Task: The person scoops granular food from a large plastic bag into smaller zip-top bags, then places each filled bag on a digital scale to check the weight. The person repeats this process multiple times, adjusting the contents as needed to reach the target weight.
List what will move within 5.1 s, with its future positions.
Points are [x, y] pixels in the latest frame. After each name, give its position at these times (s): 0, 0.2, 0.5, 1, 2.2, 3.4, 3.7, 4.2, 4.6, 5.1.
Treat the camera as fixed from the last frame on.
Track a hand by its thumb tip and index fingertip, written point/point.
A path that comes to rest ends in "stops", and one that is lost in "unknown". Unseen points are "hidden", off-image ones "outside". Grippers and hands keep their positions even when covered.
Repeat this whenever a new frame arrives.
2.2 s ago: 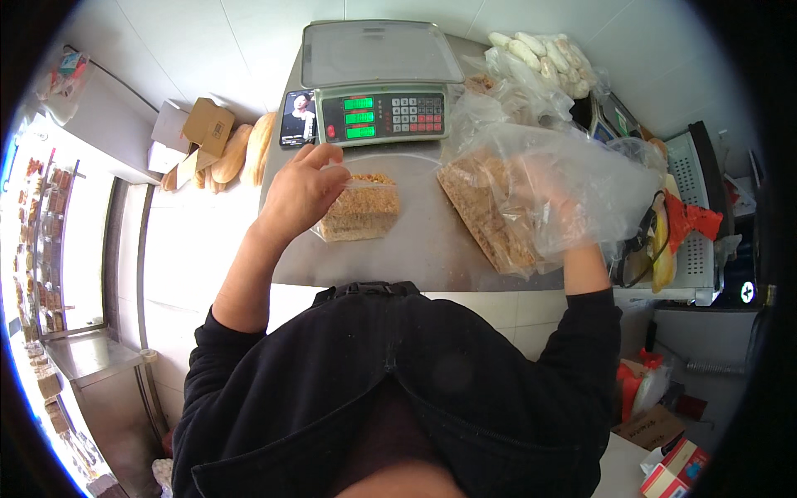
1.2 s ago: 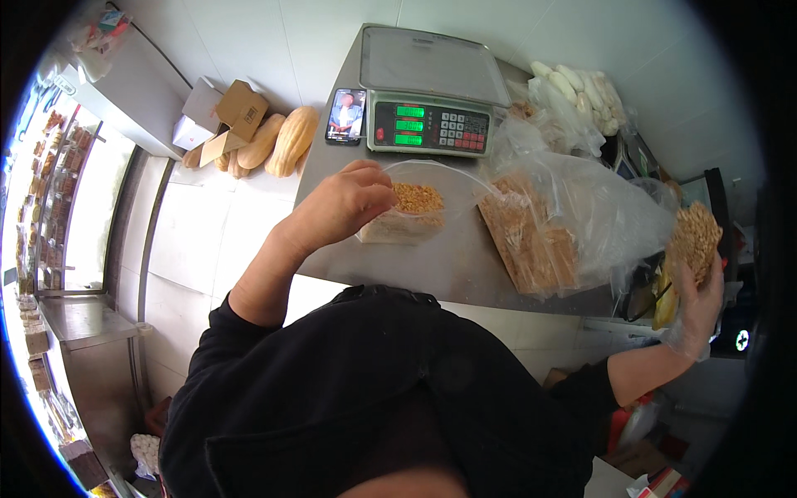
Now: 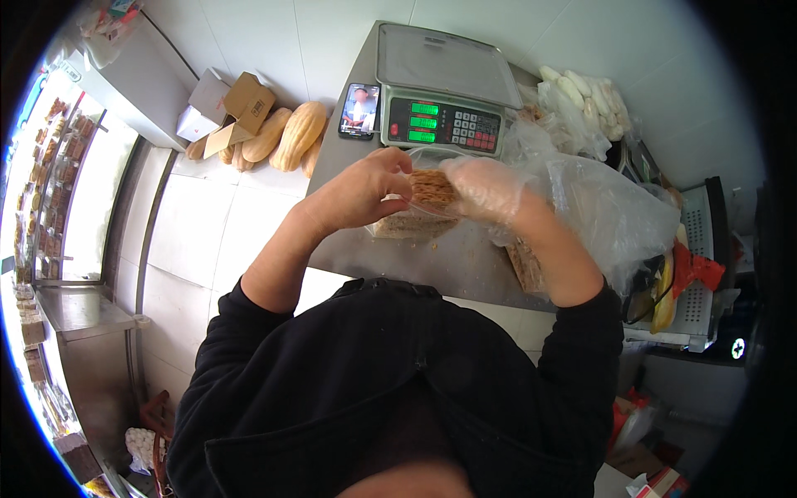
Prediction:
stack of golden grain bars: [432, 188] [414, 176] [418, 176] [416, 177] [458, 148] [474, 147] [445, 155] [449, 175] [432, 183] [422, 165]
left hand: [402, 209]/[404, 201] [399, 203]/[400, 196] [396, 200]/[400, 191] [401, 202]/[407, 193] [404, 197]/[412, 190] [405, 195]/[418, 190] [402, 192]/[412, 190] [407, 189]/[408, 183] [403, 184]/[413, 180] [396, 176]/[405, 171]
right hand: [456, 204]/[450, 176] [427, 194]/[427, 169] [437, 194]/[438, 171] [440, 192]/[439, 168] [502, 159]/[483, 118] [498, 162]/[517, 86] [470, 187]/[483, 117] [477, 194]/[460, 157] [429, 195]/[423, 171] [423, 182]/[433, 159]

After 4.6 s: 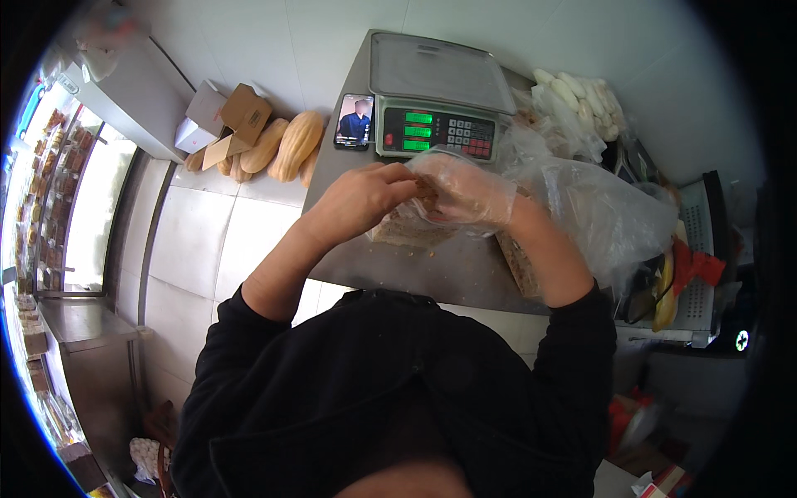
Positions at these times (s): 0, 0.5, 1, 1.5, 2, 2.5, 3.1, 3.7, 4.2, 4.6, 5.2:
clear zip-top bag of snack bars: [411, 227] [413, 215] [422, 203] [427, 177] stops
large clear plastic bag of snack bars: [595, 224] [595, 224] [595, 224] [595, 224] [595, 224] [595, 224] [595, 224] [599, 224] [606, 228] [612, 230] [604, 234]
stack of golden grain bars: [426, 193] [416, 175] [438, 180] [434, 159] stops
left hand: [397, 196]/[407, 191] [390, 187]/[399, 182] [397, 181]/[406, 176] [389, 151]/[399, 144] [364, 239]/[368, 234] [493, 249]/[491, 249] [510, 271]/[510, 267] [531, 262]/[526, 210] [536, 254]/[542, 213] [545, 257]/[556, 218] [545, 259]/[555, 221]
right hand: [424, 205]/[417, 182] [418, 192]/[428, 169] [488, 190]/[488, 163] [499, 171]/[501, 161] [564, 246]/[568, 226] [655, 273]/[653, 260] [561, 232]/[554, 214] [566, 215]/[562, 192] [552, 241]/[546, 211] [545, 241]/[540, 209] [547, 241]/[546, 215]

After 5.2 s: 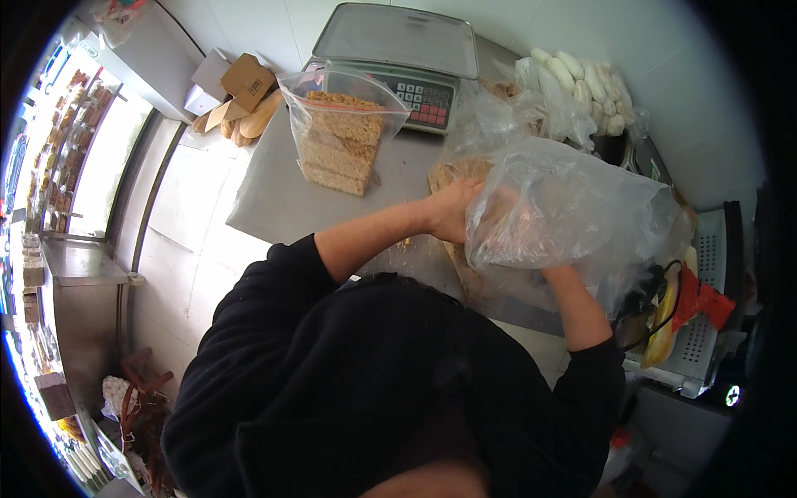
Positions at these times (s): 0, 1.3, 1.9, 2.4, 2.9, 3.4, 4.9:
large clear plastic bag of snack bars: [554, 218] [555, 221] [559, 222] [555, 220] [563, 222] [546, 216] [537, 228]
block of stuck-together grain bars: hidden hidden hidden [496, 232] [534, 199] [484, 181] [489, 217]
left hand: [487, 246]/[508, 202] [487, 238]/[506, 199] [481, 238]/[498, 200] [479, 247]/[502, 200] [483, 201]/[471, 187] [480, 186]/[484, 170] [486, 253]/[498, 193]
right hand: [500, 227]/[504, 196] [479, 234]/[492, 189] [479, 234]/[483, 188] [483, 235]/[491, 188] [569, 199]/[555, 186] [529, 230]/[539, 210] [481, 237]/[493, 192]

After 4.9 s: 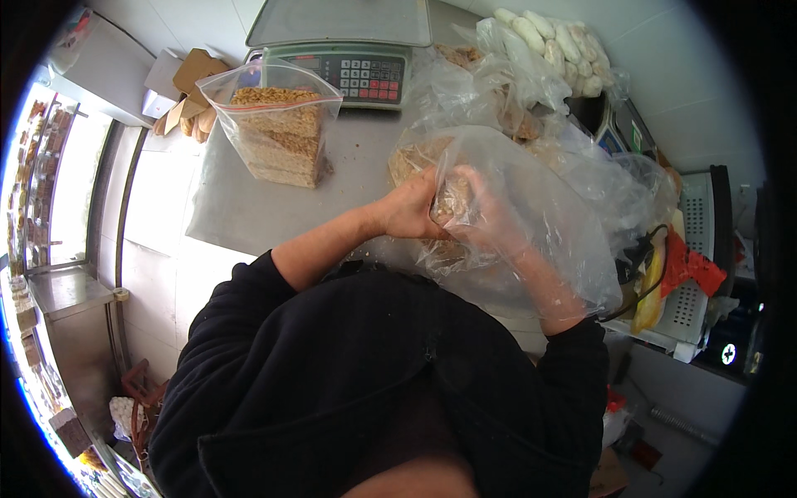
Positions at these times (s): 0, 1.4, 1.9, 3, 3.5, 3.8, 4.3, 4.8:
clear zip-top bag of snack bars: [276, 129] [276, 129] [276, 129] [276, 129] [276, 129] [267, 132] [298, 128] [298, 128]
large clear plastic bag of snack bars: [504, 212] [507, 220] [503, 218] [471, 224] [463, 222] [486, 213] [499, 220] [489, 232]
stack of golden grain bars: [276, 108] [276, 108] [276, 108] [276, 108] [278, 102] [278, 79] [321, 44] [629, 382]
block of stuck-together grain bars: [452, 199] [447, 215] [438, 214] [434, 220] [407, 215] [418, 220] [430, 225] hidden
left hand: [451, 239]/[461, 171] [438, 264]/[451, 203] [438, 251]/[446, 189] [410, 250]/[427, 198] [382, 244]/[402, 201] [387, 249]/[408, 210] [396, 251]/[413, 218] [403, 232]/[418, 202]
right hand: [444, 222]/[455, 170] [474, 226]/[475, 172] [468, 250]/[455, 196] [319, 87]/[317, 73] [290, 117]/[295, 90] [300, 90]/[311, 48] [340, 66]/[378, 9] [624, 410]/[628, 403]

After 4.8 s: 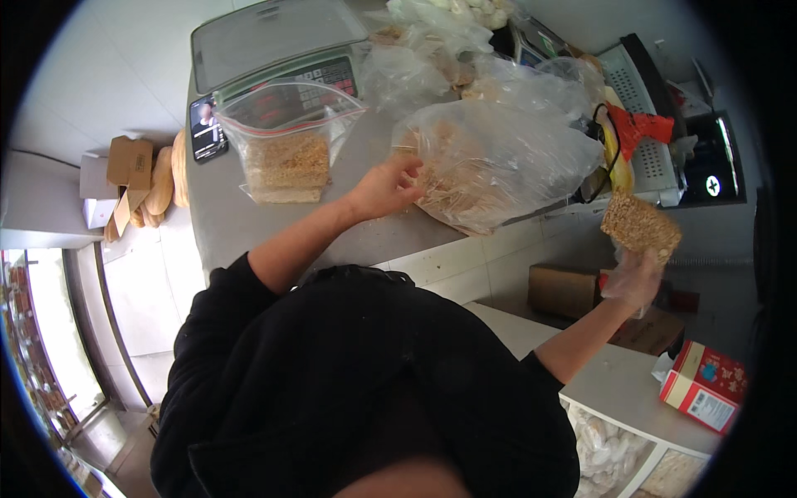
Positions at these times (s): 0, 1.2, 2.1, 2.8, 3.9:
clear zip-top bag of snack bars: [286, 149] [286, 149] [286, 149] [286, 163] [303, 175]
large clear plastic bag of snack bars: [492, 164] [475, 163] stops
stack of golden grain bars: [640, 227] [467, 142] [638, 123] [268, 103] [301, 141]
left hand: [421, 197]/[417, 169] [422, 187]/[417, 184] [235, 135]/[244, 113] [236, 133]/[238, 127] [254, 165]/[254, 161]
right hand: [648, 246]/[648, 242] [462, 199]/[457, 170] [632, 157]/[651, 115] [297, 135]/[297, 80] [347, 152]/[317, 105]

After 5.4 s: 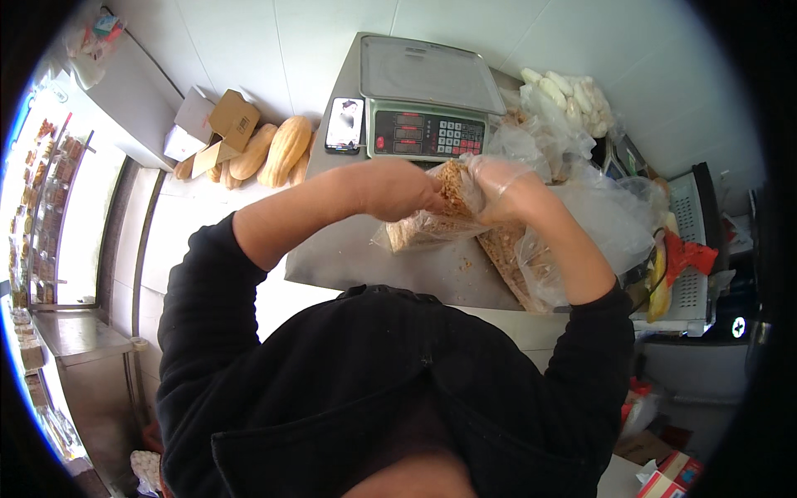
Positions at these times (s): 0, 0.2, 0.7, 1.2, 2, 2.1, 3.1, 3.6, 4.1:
clear zip-top bag of snack bars: [430, 222] [428, 219] [434, 208] [447, 197] [450, 115] [453, 100] [438, 41] [438, 41] [447, 50]
stack of golden grain bars: [456, 189] [452, 181] [457, 189] [452, 186] [465, 86] [470, 70] [444, 20] [444, 20] [456, 29]
left hand: [418, 209]/[420, 211] [437, 206]/[440, 201] [423, 200]/[420, 195] [402, 194]/[402, 191] [393, 66]/[394, 63] [404, 29]/[399, 27] outside [486, 16]/outside [441, 35]/outside
right hand: [483, 215]/[476, 176] [473, 206]/[469, 167] [483, 174]/[487, 174] [505, 167]/[499, 160] [523, 79]/[517, 75] [534, 45]/[529, 43] outside outside [542, 18]/[549, 14]

